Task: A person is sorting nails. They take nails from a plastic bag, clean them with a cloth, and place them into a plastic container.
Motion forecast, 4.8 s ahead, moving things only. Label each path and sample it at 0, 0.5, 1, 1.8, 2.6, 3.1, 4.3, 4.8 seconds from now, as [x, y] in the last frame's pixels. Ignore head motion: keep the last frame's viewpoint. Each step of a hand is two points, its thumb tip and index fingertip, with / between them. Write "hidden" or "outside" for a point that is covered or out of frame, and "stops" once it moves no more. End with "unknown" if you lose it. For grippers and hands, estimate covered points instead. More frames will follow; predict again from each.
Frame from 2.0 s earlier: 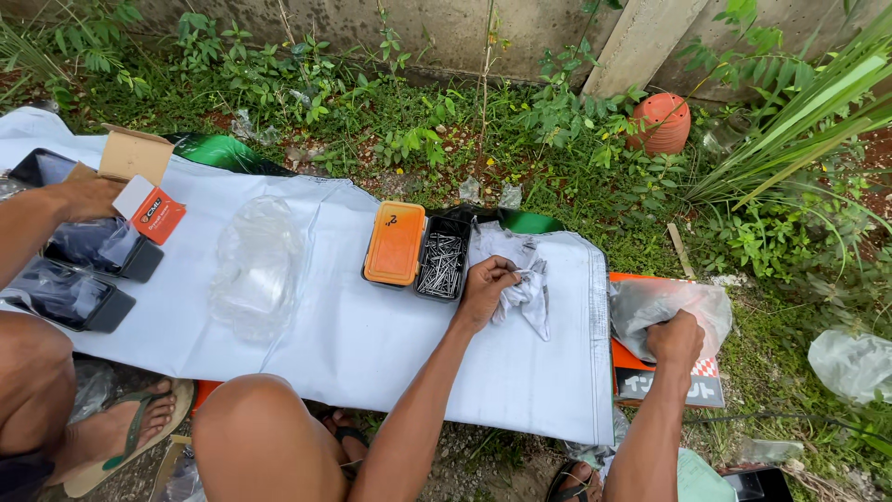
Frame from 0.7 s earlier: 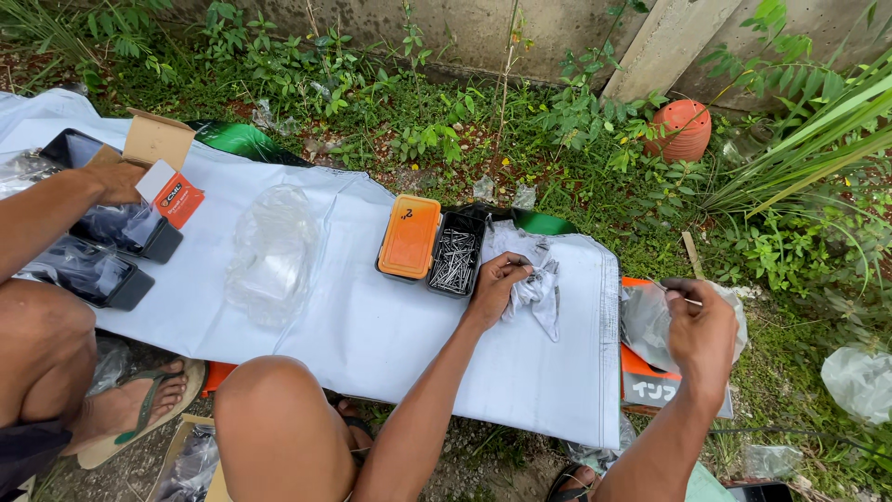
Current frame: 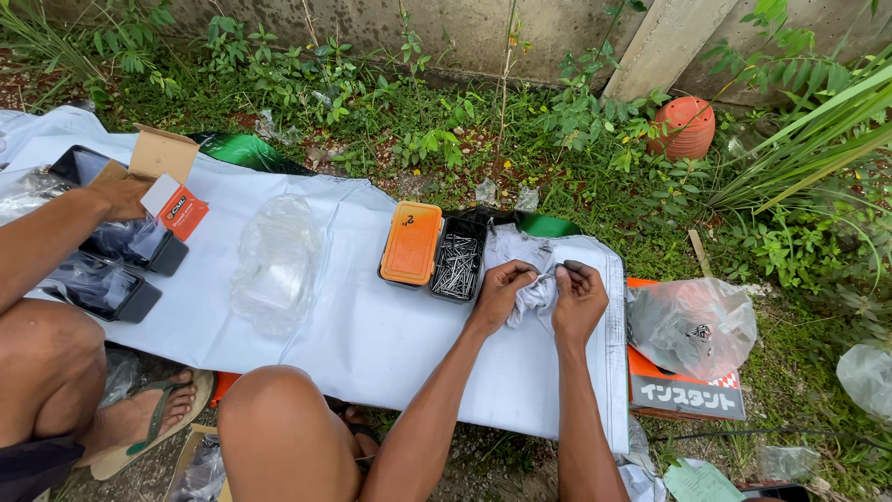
right hand: [559, 266]/[568, 260] [564, 270]/[573, 264] [547, 277]/[557, 269] [547, 278]/[555, 273] [555, 276]/[567, 271] stops

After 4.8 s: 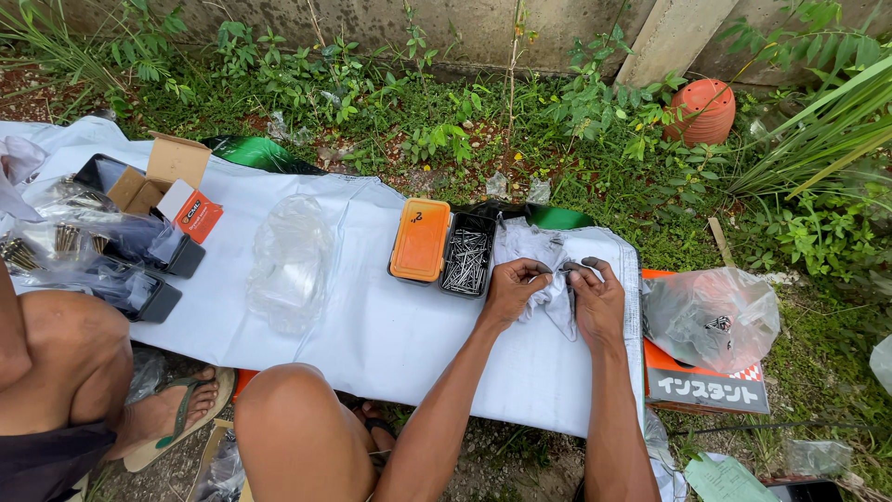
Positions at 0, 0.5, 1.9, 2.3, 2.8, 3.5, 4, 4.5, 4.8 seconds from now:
right hand: [569, 274]/[583, 260] [575, 271]/[585, 261] [563, 277]/[574, 267] [560, 279]/[570, 267] [565, 278]/[577, 265] [566, 273]/[575, 265] [558, 275]/[567, 270] [578, 272]/[584, 267] [560, 275]/[568, 271]

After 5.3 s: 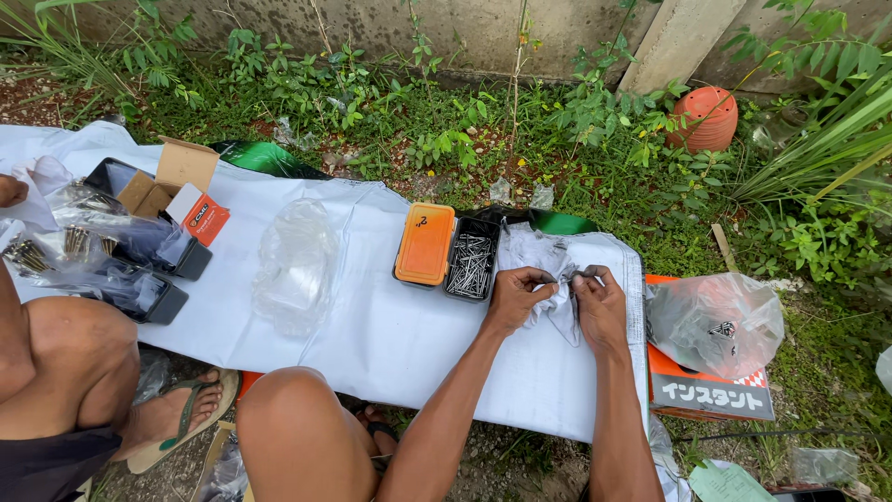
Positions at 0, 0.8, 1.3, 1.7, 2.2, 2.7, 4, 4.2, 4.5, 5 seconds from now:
stained white cloth: [542, 272] [540, 273] [539, 271] [564, 278] [535, 264] [535, 266] [551, 279] [547, 281] stops
metal nail: [566, 280] [570, 276] [581, 268] [497, 245] hidden hidden hidden hidden hidden hidden
left hand: [559, 288]/[555, 280] [560, 287]/[555, 278] [557, 288]/[553, 278] [558, 287]/[555, 279] [561, 289]/[562, 283] [578, 305]/[580, 303] [544, 268]/[546, 270] [544, 275]/[546, 271] [546, 286]/[547, 279] [543, 276]/[542, 275]
right hand: [575, 277]/[584, 274] [580, 273]/[589, 267] [594, 263]/[601, 261] [494, 247]/[496, 240] [761, 320]/[760, 320] [604, 229]/[610, 209] [756, 329]/[759, 324] [738, 339]/[714, 319] [689, 337]/[707, 340] [732, 330]/[734, 322]

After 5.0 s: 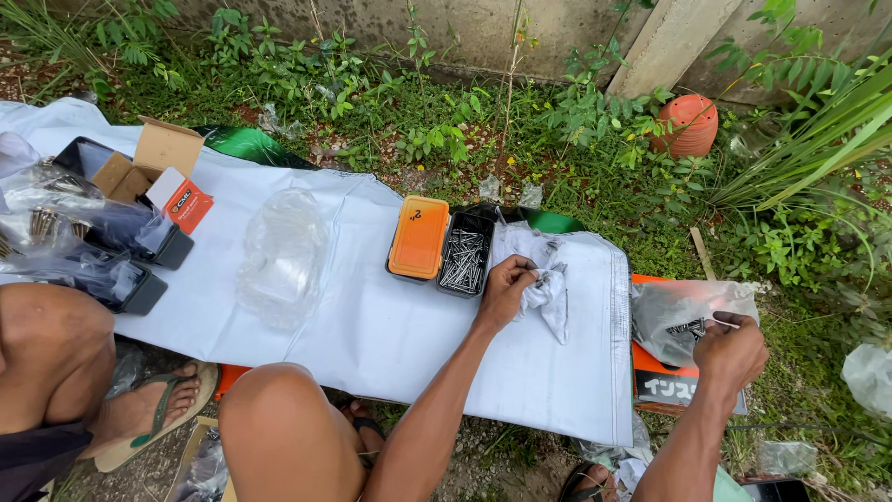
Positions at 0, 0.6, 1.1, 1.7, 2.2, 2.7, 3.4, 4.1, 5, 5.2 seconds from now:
metal nail: [725, 323] [548, 279] [556, 285] [570, 277] [579, 279] [560, 280] stops
left hand: [538, 273]/[537, 272] [542, 275]/[539, 271] [547, 277]/[540, 270] [551, 282]/[552, 279] [550, 287]/[550, 278] stops
right hand: [715, 330]/[717, 322] [548, 294]/[556, 275] [551, 299]/[564, 282] [579, 277]/[586, 267] [571, 281]/[580, 270] [566, 277]/[575, 269] [556, 275]/[566, 266] [567, 283]/[576, 270] [552, 286]/[561, 276] [557, 287]/[569, 275]

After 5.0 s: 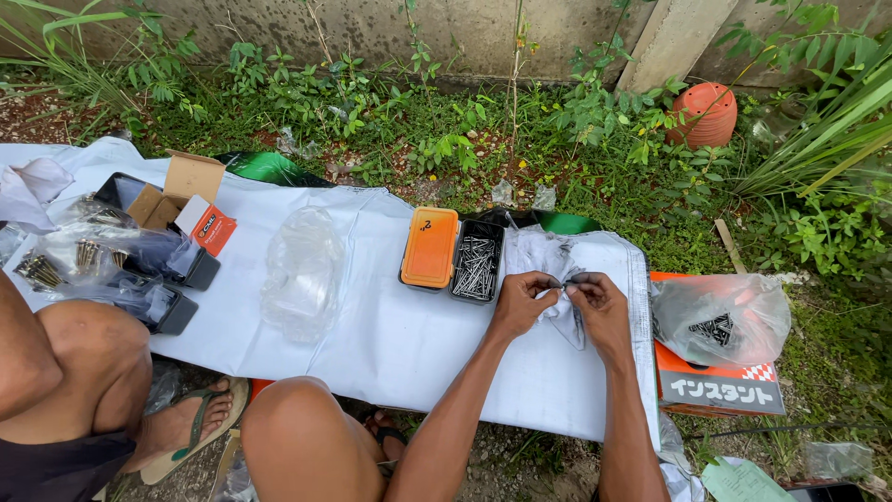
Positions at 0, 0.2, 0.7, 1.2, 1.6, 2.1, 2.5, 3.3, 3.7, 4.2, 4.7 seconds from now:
metal nail: [564, 284] [567, 284] [563, 284] [605, 277] [574, 280] [563, 285] [579, 279] [568, 283] stops
right hand: [564, 286]/[572, 276] [569, 287]/[581, 275] [565, 286]/[576, 275] [596, 281]/[604, 269] [570, 279]/[578, 270] [562, 286]/[567, 282] [577, 282]/[587, 274] [579, 283]/[588, 273] [567, 286]/[579, 270] stops

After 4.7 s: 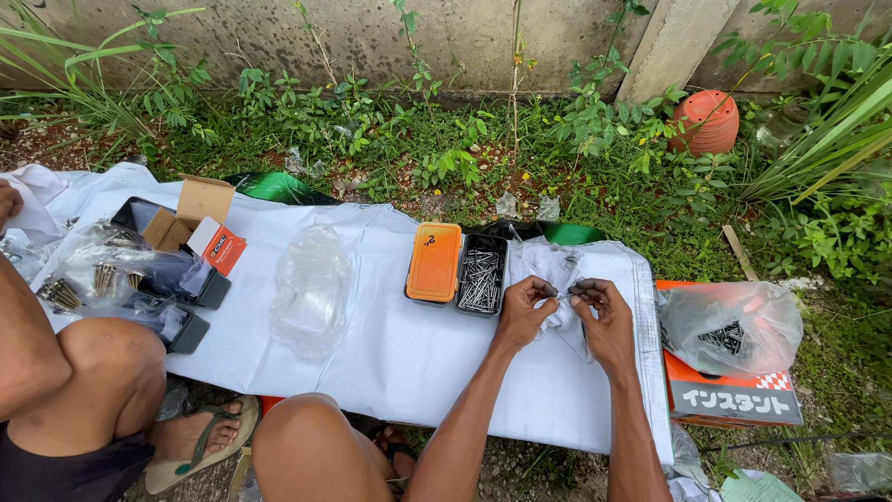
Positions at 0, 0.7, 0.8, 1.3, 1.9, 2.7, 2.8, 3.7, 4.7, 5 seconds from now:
stained white cloth: [549, 282] [548, 281] [548, 282] [549, 281] [549, 282] [528, 264] [557, 286] stops
metal nail: hidden hidden hidden hidden hidden hidden hidden hidden [764, 345] [642, 308]
left hand: [558, 302]/[556, 293] [558, 302]/[556, 293] [556, 301]/[555, 292] [558, 302]/[556, 293] [558, 302]/[556, 294] [555, 302]/[556, 290] [563, 301]/[559, 287] [553, 287]/[555, 289] stops
right hand: [569, 297]/[577, 283] [563, 297]/[569, 286] [575, 293]/[581, 283] [568, 296]/[575, 287] [573, 294]/[579, 289] [529, 267]/[530, 252] [634, 269]/[639, 258] [701, 340]/[724, 343] [773, 360]/[776, 357] [657, 318]/[645, 309]

